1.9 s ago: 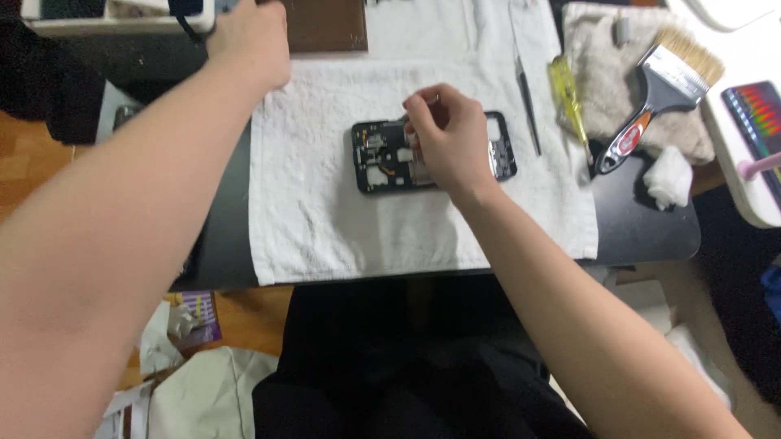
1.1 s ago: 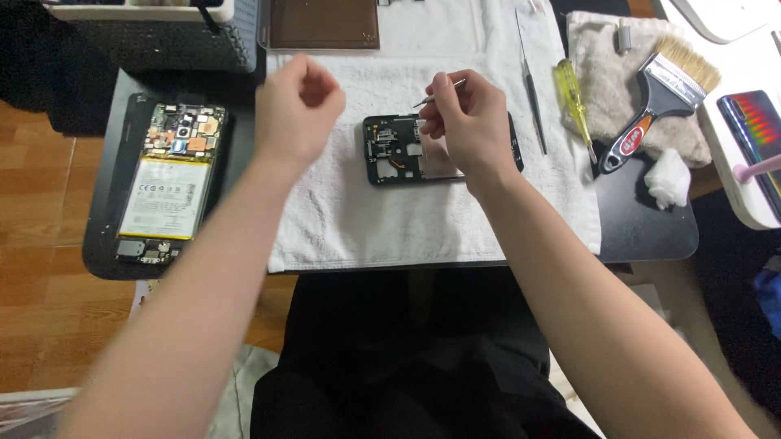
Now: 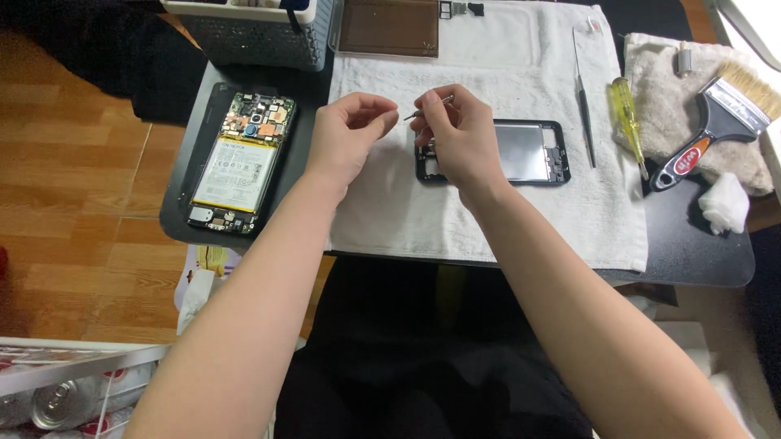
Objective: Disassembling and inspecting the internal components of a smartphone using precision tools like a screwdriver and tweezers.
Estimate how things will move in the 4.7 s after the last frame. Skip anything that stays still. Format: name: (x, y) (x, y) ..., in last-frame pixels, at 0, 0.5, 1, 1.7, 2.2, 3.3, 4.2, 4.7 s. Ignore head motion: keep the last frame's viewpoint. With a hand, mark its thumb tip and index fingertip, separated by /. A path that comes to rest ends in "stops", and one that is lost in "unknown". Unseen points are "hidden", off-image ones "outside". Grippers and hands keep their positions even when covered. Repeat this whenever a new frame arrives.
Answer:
small silver precision screwdriver: (430, 109) (443, 99) (427, 90) (424, 90) (418, 94) (417, 89) (430, 97) (433, 105)
left hand: (397, 115)/(396, 106) (414, 101)/(411, 97) (401, 103)/(405, 103) (396, 103)/(400, 104) (395, 105)/(399, 105) (396, 108)/(397, 108) (404, 114)/(406, 103) (400, 117)/(409, 105)
right hand: (430, 94)/(415, 104) (436, 89)/(431, 96) (419, 79)/(415, 90) (415, 80)/(410, 88) (408, 86)/(406, 99) (406, 86)/(413, 103) (414, 85)/(420, 108) (417, 94)/(422, 113)

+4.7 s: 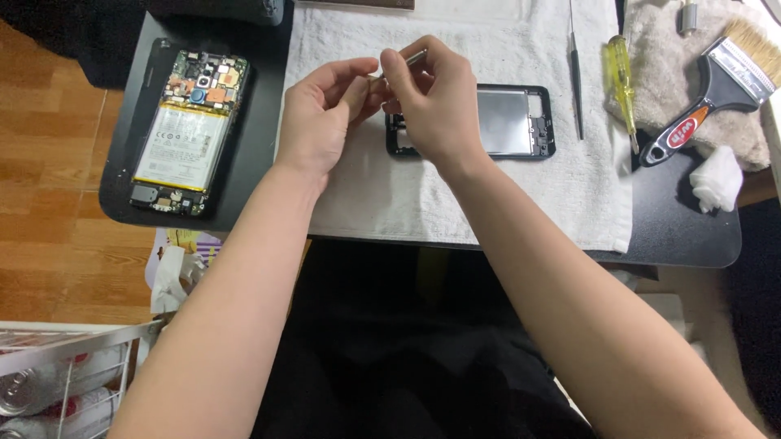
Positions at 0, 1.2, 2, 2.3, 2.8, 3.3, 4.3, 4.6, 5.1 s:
small silver precision screwdriver: (402, 66) (413, 63) (408, 62) (408, 60) (407, 62) (408, 66) (416, 69) (452, 69) (441, 77)
left hand: (367, 80)/(377, 65) (381, 88)/(372, 64) (384, 92)/(377, 65) (387, 93)/(378, 68) (394, 94)/(382, 75) (399, 104)/(391, 84) (401, 103)/(383, 70) (379, 89)/(380, 68) (391, 112)/(408, 103)
right hand: (382, 52)/(389, 75) (399, 47)/(405, 70) (386, 49)/(399, 74) (384, 51)/(402, 72) (383, 54)/(399, 73) (387, 67)/(404, 81) (398, 65)/(407, 79) (437, 67)/(445, 81) (427, 77)/(432, 89)

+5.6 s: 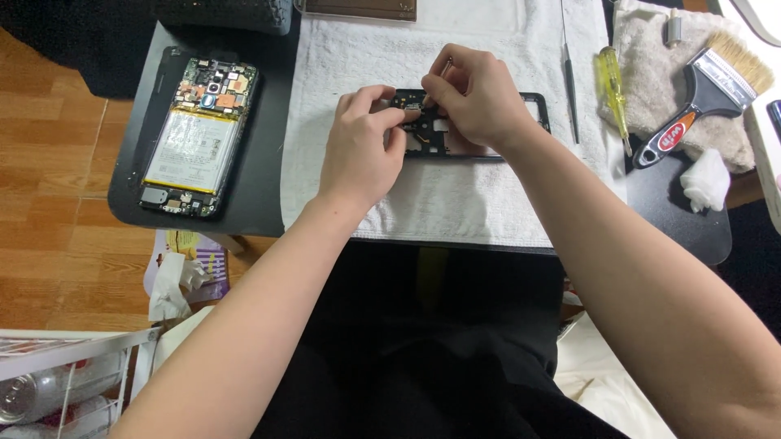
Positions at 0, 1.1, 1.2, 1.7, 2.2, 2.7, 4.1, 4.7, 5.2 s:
small silver precision screwdriver: (438, 83) (432, 84) (432, 84) (431, 85) (432, 85) (426, 87) (427, 89) (421, 90) (421, 93)
right hand: (426, 80)/(431, 90) (423, 80)/(428, 91) (422, 79)/(427, 92) (420, 80)/(426, 90) (421, 81)/(427, 90) (408, 91)/(429, 100) (409, 92)/(433, 111) (422, 98)/(431, 106) (415, 89)/(436, 95)

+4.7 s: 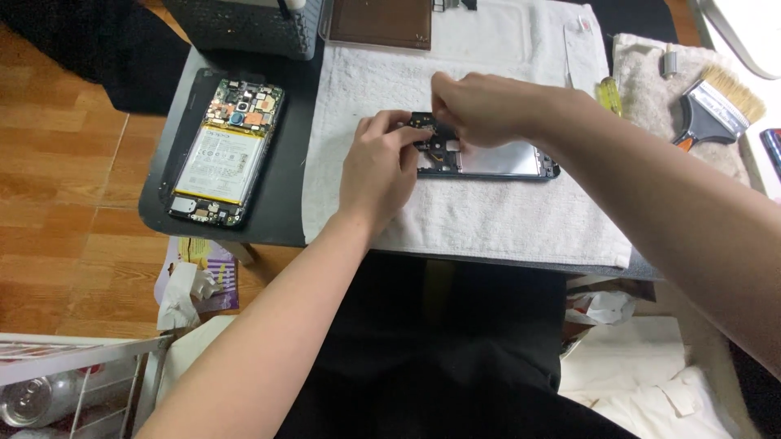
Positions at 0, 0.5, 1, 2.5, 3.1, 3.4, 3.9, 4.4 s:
small silver precision screwdriver: (437, 110) (437, 113) (437, 107) (428, 120) (496, 122) (496, 121) (492, 125) (486, 132)
left hand: (410, 145)/(428, 133) (407, 144)/(428, 137) (410, 145)/(428, 136) (419, 147)/(431, 138) (369, 64)/(348, 40) (375, 75)/(355, 29) (370, 71)/(353, 26) (375, 72)/(358, 20)
right hand: (438, 118)/(446, 125) (432, 109)/(451, 114) (426, 116)/(457, 122) (428, 128)/(445, 122) (474, 115)/(484, 133) (475, 114)/(484, 137) (475, 119)/(481, 138) (467, 124)/(475, 144)

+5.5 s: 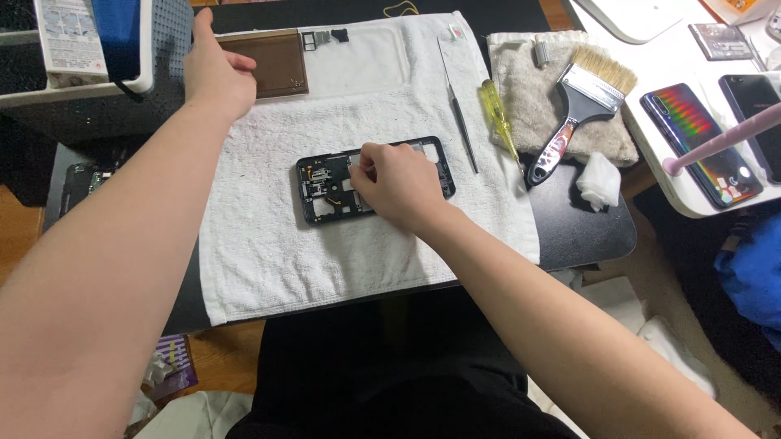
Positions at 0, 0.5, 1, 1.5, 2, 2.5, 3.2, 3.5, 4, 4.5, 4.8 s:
small silver precision screwdriver: hidden hidden hidden (372, 161) (324, 139) (291, 139) (289, 147) (289, 143) (285, 133) (298, 130) (332, 122)
left hand: (244, 80)/(208, 12) (241, 72)/(250, 64) (271, 81)/(271, 84) (269, 141)/(263, 141) (287, 163)/(269, 148) (277, 165)/(268, 151) (275, 165)/(267, 156) (276, 167)/(269, 151) (266, 163)/(258, 135) (282, 162)/(279, 141) (310, 161)/(299, 154)
right hand: (356, 166)/(369, 179) (358, 167)/(370, 183) (358, 166)/(370, 181) (353, 171)/(364, 162) (305, 146)/(312, 136) (276, 128)/(284, 149) (271, 130)/(281, 156) (263, 127)/(282, 156) (264, 118)/(283, 144) (281, 114)/(299, 141) (317, 107)/(322, 130)

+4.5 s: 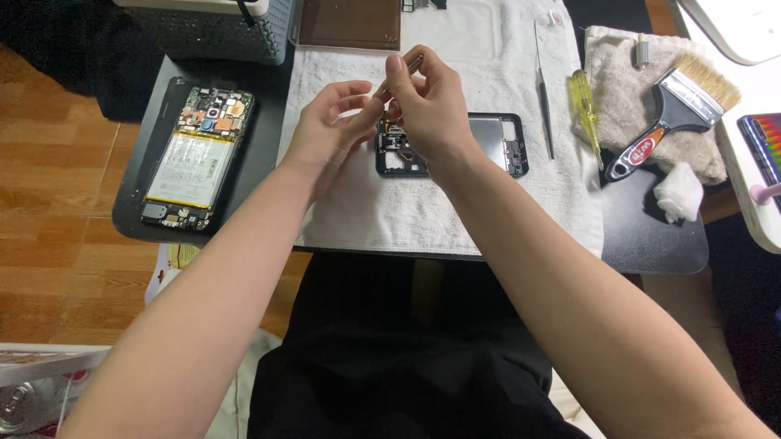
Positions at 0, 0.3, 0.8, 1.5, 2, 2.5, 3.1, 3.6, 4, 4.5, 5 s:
black phone mid-frame: (451, 145) (451, 145) (459, 148) (433, 93) (386, 145) (393, 140) stops
small silver precision screwdriver: (400, 76) (432, 75) (510, 91) (550, 76) (547, 75) (519, 104) (495, 128) (472, 124) (471, 128) stops
left hand: (380, 104)/(372, 89) (398, 113)/(385, 107) (439, 141)/(417, 114) (394, 84)/(395, 97) (426, 166)/(419, 173) (438, 178)/(447, 182) (433, 126)/(431, 99) (418, 133)/(425, 100) (437, 137)/(425, 104) stops
right hand: (389, 57)/(398, 88) (423, 57)/(421, 82) (511, 66)/(505, 93) (554, 58)/(544, 80) (550, 52)/(545, 78) (516, 82)/(514, 105) (481, 121)/(481, 133) (456, 116)/(460, 130) (458, 117)/(462, 136) (455, 122)/(461, 134) (452, 125)/(464, 134)

